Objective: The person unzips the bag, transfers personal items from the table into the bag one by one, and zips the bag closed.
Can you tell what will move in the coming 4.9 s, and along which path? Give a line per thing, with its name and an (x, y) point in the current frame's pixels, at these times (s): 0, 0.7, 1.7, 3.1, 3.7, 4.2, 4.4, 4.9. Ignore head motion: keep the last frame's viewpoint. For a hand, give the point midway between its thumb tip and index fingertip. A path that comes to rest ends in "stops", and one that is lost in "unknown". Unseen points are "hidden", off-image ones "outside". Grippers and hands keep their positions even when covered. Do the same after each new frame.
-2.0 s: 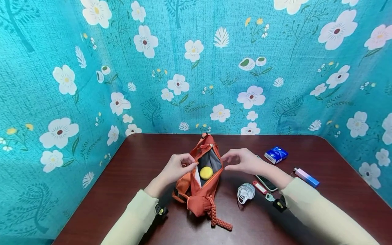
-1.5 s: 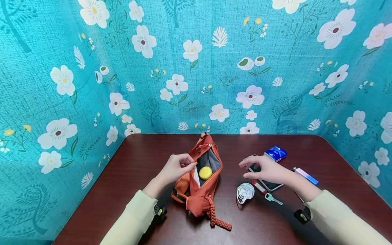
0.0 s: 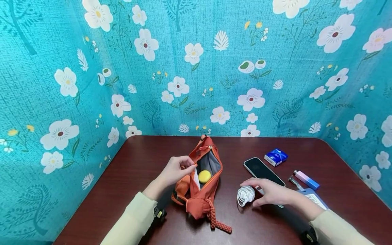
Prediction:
white charger with coiled cable: (246, 195) (246, 195) (244, 187) (216, 162) (210, 165) (205, 171) stops
right hand: (249, 196) (248, 197) (248, 189) (219, 164) (212, 166) (212, 167) (213, 165) (234, 169)

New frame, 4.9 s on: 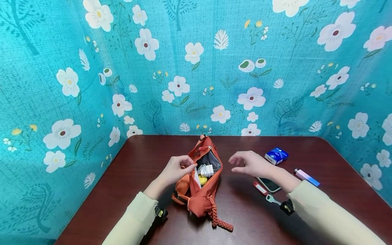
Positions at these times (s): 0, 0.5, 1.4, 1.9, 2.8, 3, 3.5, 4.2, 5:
key with red tag: (266, 195) (266, 195) (265, 193) (264, 193) (266, 194) (266, 194) (260, 188) (253, 179) (221, 161)
right hand: (234, 167) (257, 183) (269, 199) (265, 196) (268, 198) (267, 197) (263, 190) (254, 177) (224, 156)

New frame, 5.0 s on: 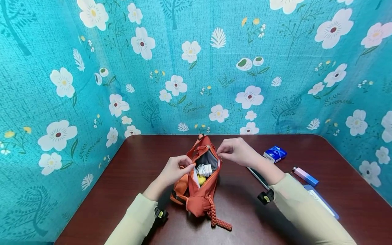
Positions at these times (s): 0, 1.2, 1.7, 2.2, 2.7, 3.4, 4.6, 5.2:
key with red tag: (219, 161) (201, 172) (200, 179) stops
right hand: (222, 156) (206, 166) (217, 166) (242, 168) (269, 170) (292, 170) (302, 173) (301, 173)

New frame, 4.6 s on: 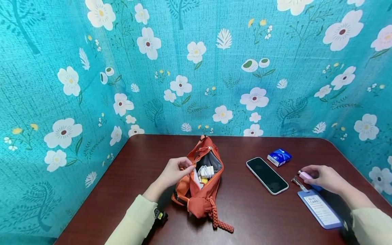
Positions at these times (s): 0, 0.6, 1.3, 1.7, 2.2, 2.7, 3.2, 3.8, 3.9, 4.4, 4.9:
pink and blue lighter: (308, 179) (306, 176) (285, 163) (267, 158) (248, 157) (227, 159) (215, 164) (210, 166) (209, 167) (206, 174) (205, 180)
right hand: (307, 178) (306, 178) (284, 164) (266, 161) (246, 160) (225, 163) (213, 168) (208, 170) (207, 170) (204, 178) (208, 171)

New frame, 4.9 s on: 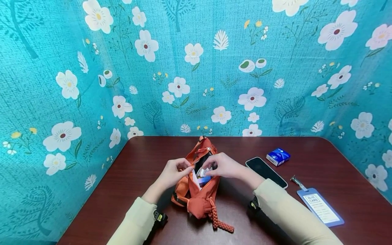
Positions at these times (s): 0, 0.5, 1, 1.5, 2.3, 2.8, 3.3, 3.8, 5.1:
left hand: (196, 169) (195, 170) (196, 170) (196, 170) (195, 170) (196, 170) (196, 171) (197, 164) (210, 145)
right hand: (207, 172) (215, 152) (211, 151) (213, 151) (210, 150) (211, 153) (216, 152) (217, 151) (211, 150)

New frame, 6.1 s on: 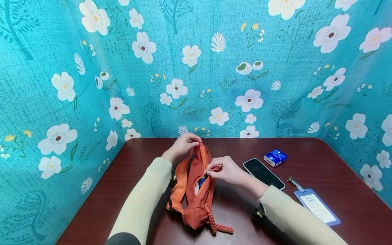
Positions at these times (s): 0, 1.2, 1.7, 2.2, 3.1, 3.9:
left hand: (204, 143) (206, 141) (205, 142) (201, 143) (207, 195) (206, 201)
right hand: (210, 173) (209, 199) (201, 205) (210, 196) (227, 194) (233, 196)

